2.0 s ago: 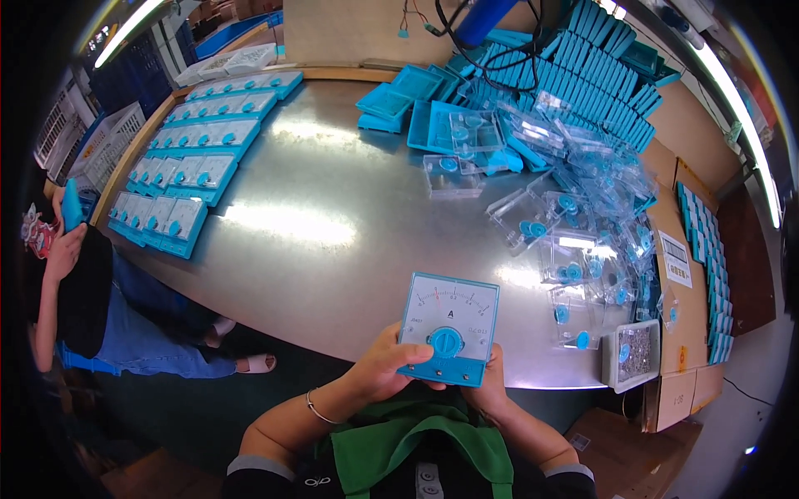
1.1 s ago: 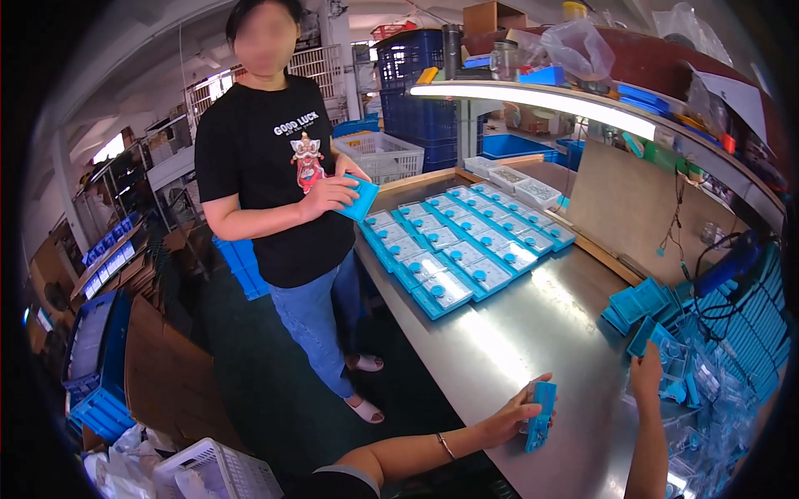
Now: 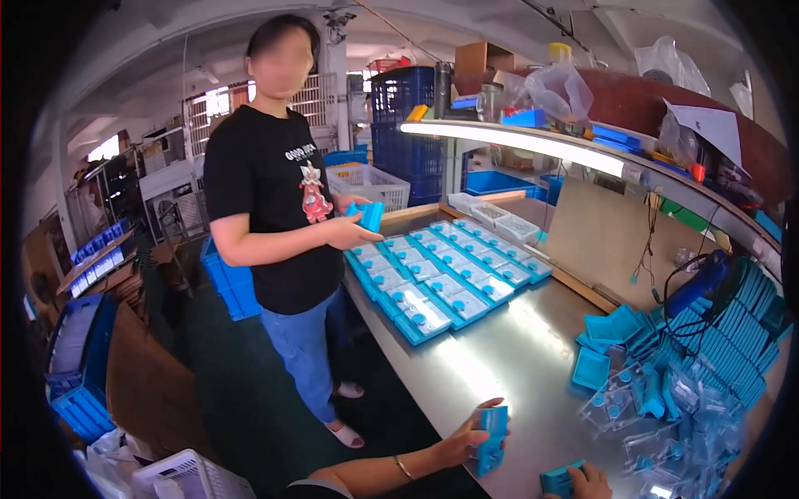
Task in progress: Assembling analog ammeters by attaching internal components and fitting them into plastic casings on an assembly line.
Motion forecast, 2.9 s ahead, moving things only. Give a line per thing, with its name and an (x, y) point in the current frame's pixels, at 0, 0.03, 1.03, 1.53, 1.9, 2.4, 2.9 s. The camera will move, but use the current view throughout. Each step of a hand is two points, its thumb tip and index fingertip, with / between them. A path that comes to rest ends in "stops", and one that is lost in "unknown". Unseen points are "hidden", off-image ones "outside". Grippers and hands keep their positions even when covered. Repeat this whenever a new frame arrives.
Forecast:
teal analog ammeter: (491, 439) (485, 439) (518, 440) (520, 437) (540, 428) (532, 313) (557, 280)
teal back casing: (563, 482) (562, 483) (551, 444) (545, 437) (540, 453) (546, 316) (565, 285)
red-handled screwdriver: hidden hidden (557, 484) (546, 469) (549, 473) (567, 493) (600, 492)
left hand: (493, 432)/(504, 398) (486, 433)/(498, 398) (531, 460)/(543, 402) (531, 459)/(540, 400) (521, 464)/(558, 438) (529, 318)/(547, 308) (544, 306)/(556, 291)
right hand: outside/(562, 464) outside/(571, 470) (523, 490)/(562, 444) (524, 475)/(549, 438) (572, 427)/(555, 426) (571, 476)/(559, 468) (601, 488)/(586, 481)

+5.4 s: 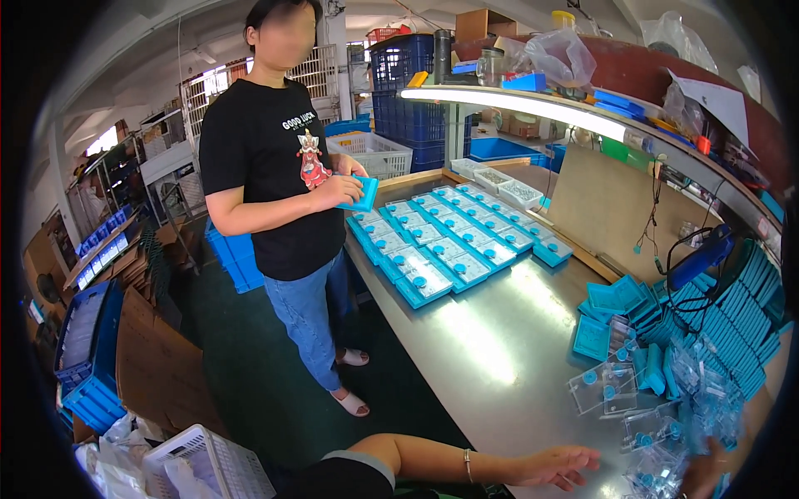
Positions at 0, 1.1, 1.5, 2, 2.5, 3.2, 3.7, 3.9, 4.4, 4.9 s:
teal analog ammeter: hidden (593, 457) (617, 442) (558, 449) (558, 466) (553, 459) (530, 399) (540, 399) (574, 425) (576, 422)
clear cover with blue knob: (592, 390) (592, 390) (592, 390) (592, 390) (592, 390) (592, 390) (585, 415) (596, 458) (578, 470) (565, 465)
red-handled screwdriver: hidden (605, 485) (604, 473) (604, 488) (606, 467) (601, 462) (591, 475) (587, 479) (578, 489) (581, 497)
left hand: (582, 469)/(590, 471) (551, 460)/(562, 439) (543, 459)/(556, 445) (547, 439)/(559, 445) (552, 470)/(556, 467) (539, 467)/(547, 459) (520, 410)/(525, 401) (531, 408)/(536, 401) (564, 430)/(568, 423) (573, 430)/(574, 422)
right hand: (668, 465)/(668, 457) (583, 485)/(612, 467) (595, 471)/(607, 467) (604, 477)/(605, 468) (622, 461)/(626, 455) (630, 441)/(627, 437) (581, 445)/(587, 438) (607, 438)/(610, 432) (559, 491)/(578, 469) (549, 484)/(574, 461)

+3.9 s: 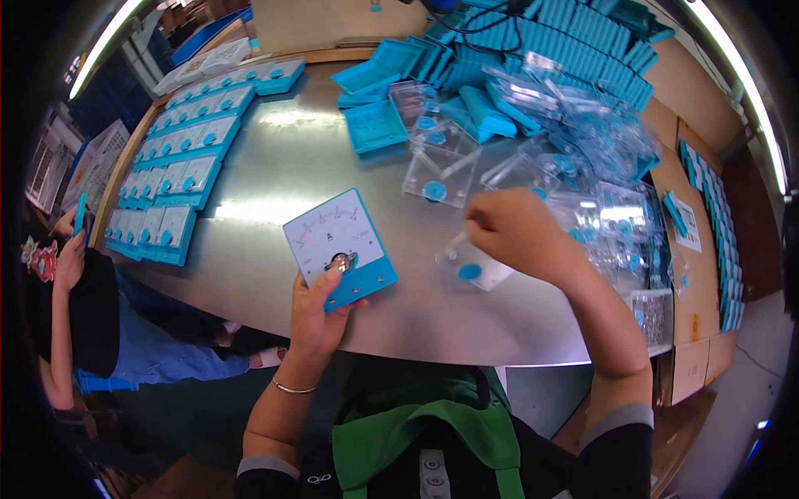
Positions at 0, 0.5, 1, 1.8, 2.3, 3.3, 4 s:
teal analog ammeter: (341, 249) (413, 242) (414, 234) (395, 255) (413, 272) (449, 306) (507, 330)
clear cover with blue knob: (477, 258) (469, 280) (448, 288) (509, 270) (468, 279) (452, 292) (507, 320)
red-handled screwdriver: (491, 288) (493, 297) (504, 304) (548, 292) (513, 288) (489, 303) hidden
left hand: (338, 270)/(341, 253) (403, 260)/(404, 244) (417, 248)/(413, 234) (388, 270)/(388, 253) unknown
right hand: (471, 228)/(469, 217) (473, 314)/(470, 277) (454, 316)/(457, 273) (512, 312)/(518, 264) (484, 317)/(480, 263) (468, 331)/(460, 282) (491, 294)/(487, 245)

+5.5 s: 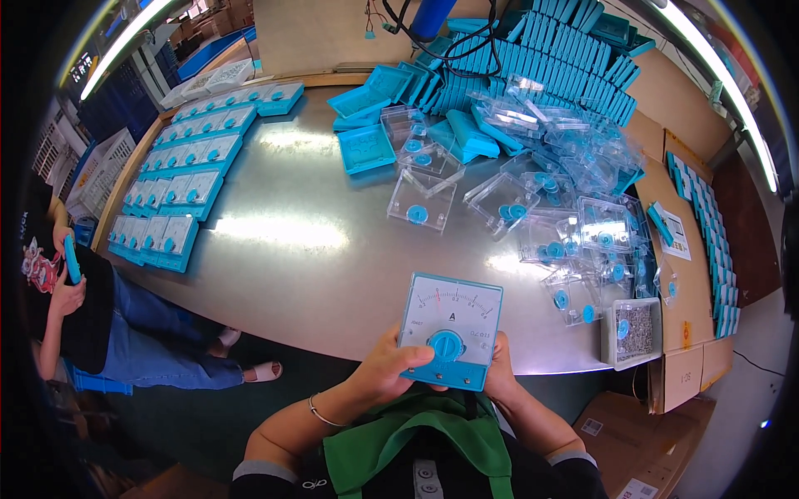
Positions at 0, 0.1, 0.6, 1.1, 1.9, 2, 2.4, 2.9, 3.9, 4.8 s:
teal analog ammeter: (449, 331) (450, 331) (446, 331) (436, 327) (435, 333) (435, 336) (429, 333) (426, 328) (427, 349) (405, 311)
clear cover with blue knob: (451, 319) (451, 320) (446, 318) (438, 318) (440, 324) (440, 328) (434, 325) (432, 320) (489, 279) (485, 288)
red-handled screwdriver: hidden hidden hidden (502, 319) (479, 348) (482, 349) (479, 349) (471, 342) (430, 295) (511, 314)
left hand: (428, 351)/(446, 328) (428, 351)/(446, 328) (425, 352)/(443, 328) (419, 348)/(411, 286) (430, 361)/(416, 291) (430, 364)/(415, 291) (423, 363)/(407, 290) (422, 361)/(419, 315) (411, 375)/(412, 333) (389, 334)/(390, 302)
right hand: (451, 352)/(445, 345) (451, 353)/(446, 345) (450, 351)/(444, 346) (474, 320)/(475, 281) (454, 366)/(463, 299) (455, 365)/(462, 299) (448, 364)/(453, 302) (441, 358)/(446, 294) (417, 301)/(422, 287) (486, 324)/(498, 280)

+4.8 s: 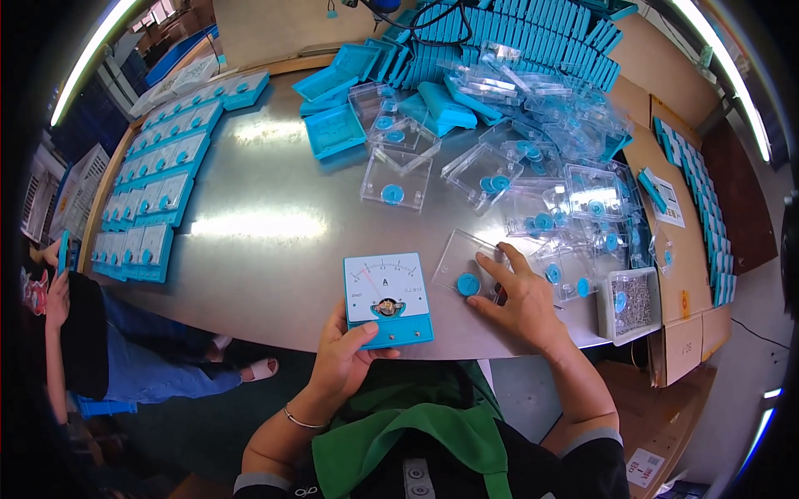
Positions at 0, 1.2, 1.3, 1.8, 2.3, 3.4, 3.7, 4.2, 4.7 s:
teal analog ammeter: (387, 299) (415, 306) (416, 306) (410, 310) (370, 253) (322, 306) (354, 298) (347, 302) (344, 305)
clear cover with blue knob: (471, 268) (412, 286) (413, 287) (407, 298) (364, 247) (295, 306) (331, 297) (329, 302) (324, 303)
teal back casing: (335, 131) (335, 131) (335, 131) (335, 131) (335, 131) (416, 264) (412, 279) (370, 302) (371, 306)
red-handled screwdriver: (501, 293) (460, 285) (461, 288) (467, 317) (434, 273) (457, 294) (463, 300) (421, 317) (421, 324)
left hand: (372, 325)/(371, 291) (361, 302)/(404, 303) (361, 303)/(403, 303) (394, 334)/(397, 302) (355, 295)/(327, 245) (320, 333)/(310, 251) (362, 337)/(326, 245) (371, 351)/(335, 256) (367, 353)/(332, 259)
right hand: (475, 305)/(484, 258) (433, 315)/(424, 275) (435, 318)/(425, 277) (439, 338)/(431, 289) (391, 288)/(414, 284) (417, 273)/(415, 236) (428, 332)/(427, 259) (391, 364)/(395, 275) (389, 370)/(396, 285)

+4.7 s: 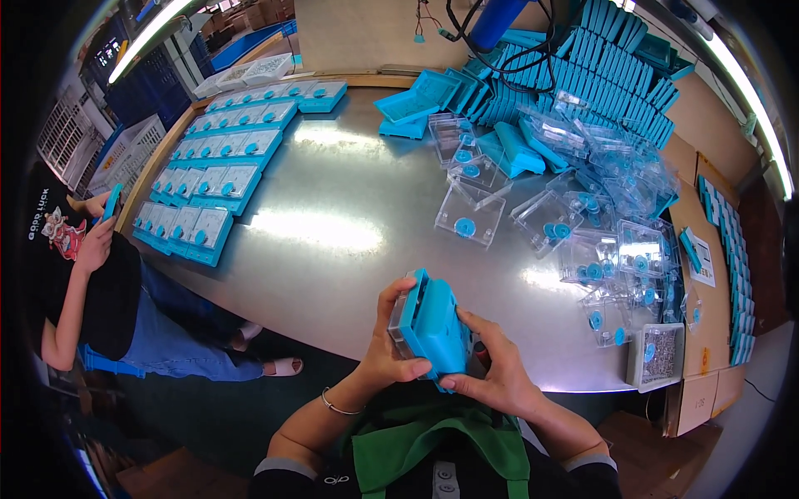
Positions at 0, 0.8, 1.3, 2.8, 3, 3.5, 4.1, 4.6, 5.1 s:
teal analog ammeter: (413, 324) (509, 366) (507, 367) (412, 225) (321, 152) (314, 108) hidden hidden (378, 80)
clear cover with blue knob: (401, 321) (407, 332) (420, 336) (421, 224) (335, 154) hidden hidden hidden hidden
teal back casing: (439, 329) (453, 341) (457, 343) (431, 257) (340, 175) hidden hidden hidden hidden
red-handled screwdriver: (481, 352) (486, 362) (487, 361) (469, 277) (490, 297) (591, 319) (669, 299) (703, 287) (585, 295)
teal analog ammeter: (690, 251) (690, 251) (690, 251) (690, 251) (690, 251) (690, 251) (690, 251) (693, 243) (514, 271)
left hand: (430, 372)/(408, 279) (434, 381)/(419, 287) (443, 385)/(429, 294) (401, 271)/(419, 232) (326, 189)/(339, 158) (289, 145)/(292, 119) (489, 342)/(514, 333) (489, 344)/(510, 327) (498, 277)/(509, 272)
right hand: (443, 389)/(463, 312) (451, 401)/(472, 322) (451, 396)/(474, 324) (475, 218)/(445, 227) (468, 258)/(454, 240) (571, 306)/(561, 284) (713, 332)/(723, 324) (688, 264)/(693, 262) (577, 308)/(578, 283)

